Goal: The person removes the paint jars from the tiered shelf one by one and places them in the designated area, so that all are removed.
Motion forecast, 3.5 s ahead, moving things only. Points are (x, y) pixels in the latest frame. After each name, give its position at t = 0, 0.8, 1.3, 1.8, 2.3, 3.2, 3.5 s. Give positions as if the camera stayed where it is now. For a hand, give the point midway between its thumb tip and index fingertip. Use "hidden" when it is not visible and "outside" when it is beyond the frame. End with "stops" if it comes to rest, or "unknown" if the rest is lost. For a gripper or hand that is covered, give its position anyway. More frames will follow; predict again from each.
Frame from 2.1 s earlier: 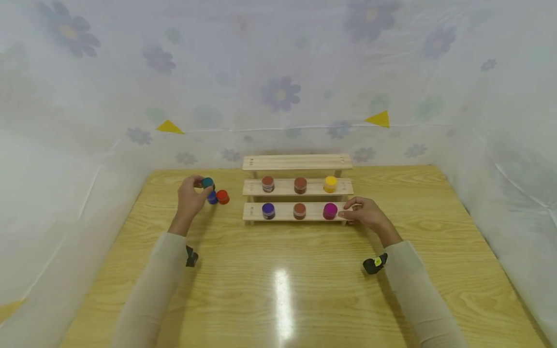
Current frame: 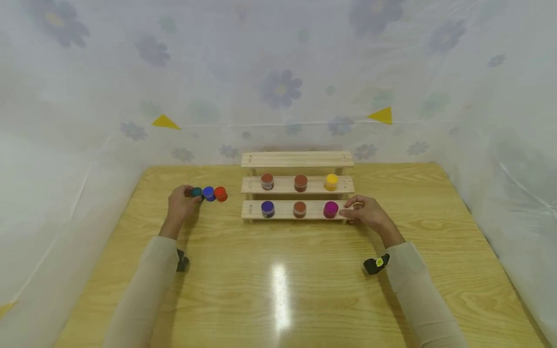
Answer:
left hand: (198, 193) (198, 189) (210, 177) (230, 173) (250, 173) (270, 177) (272, 178)

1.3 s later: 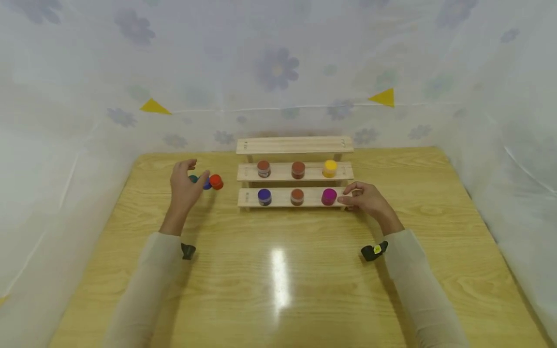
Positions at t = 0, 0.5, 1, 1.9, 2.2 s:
left hand: (205, 167) (225, 162) (245, 161) (267, 165) (268, 167)

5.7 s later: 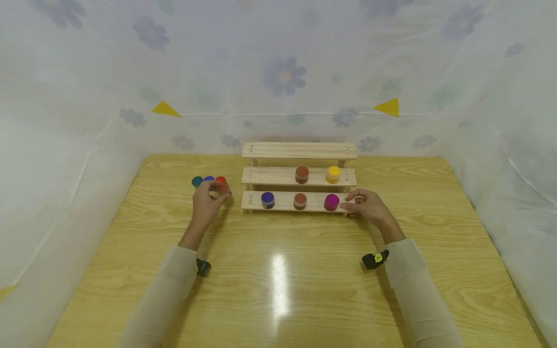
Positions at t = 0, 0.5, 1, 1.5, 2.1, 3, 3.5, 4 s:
left hand: (227, 189) (223, 189) (221, 190) (221, 191) (221, 191) (234, 173) (256, 170) (276, 170)

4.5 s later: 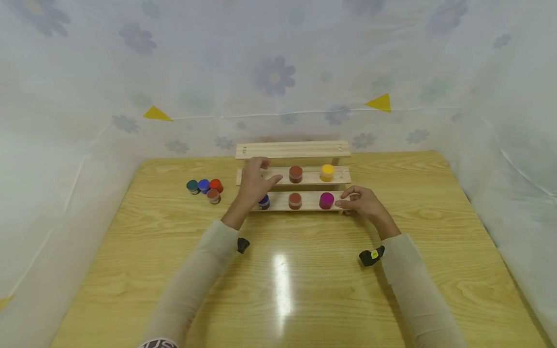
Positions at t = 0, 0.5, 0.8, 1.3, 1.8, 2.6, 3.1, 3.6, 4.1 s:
brown paint jar: (296, 174) (296, 174) (296, 174) (295, 173) (295, 173) (287, 170) (275, 170) (262, 171) (245, 173)
left hand: (279, 169) (291, 170) (297, 171) (300, 173) (300, 173) (292, 169) (280, 169) (266, 169) (249, 170)

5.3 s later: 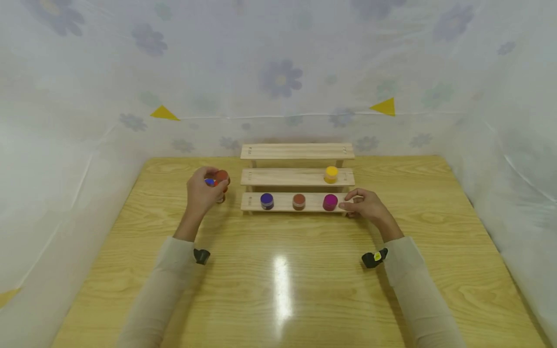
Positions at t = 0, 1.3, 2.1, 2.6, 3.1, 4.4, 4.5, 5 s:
brown paint jar: (221, 178) (203, 189) (204, 193) stops
left hand: (225, 176) (206, 187) (205, 191) (206, 193) (206, 193) (239, 173) (242, 170) (257, 163)

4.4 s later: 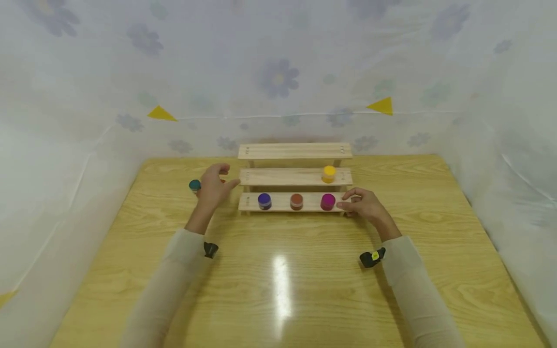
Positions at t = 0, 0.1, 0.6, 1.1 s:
left hand: (236, 173) (240, 170) (254, 163) (274, 162)

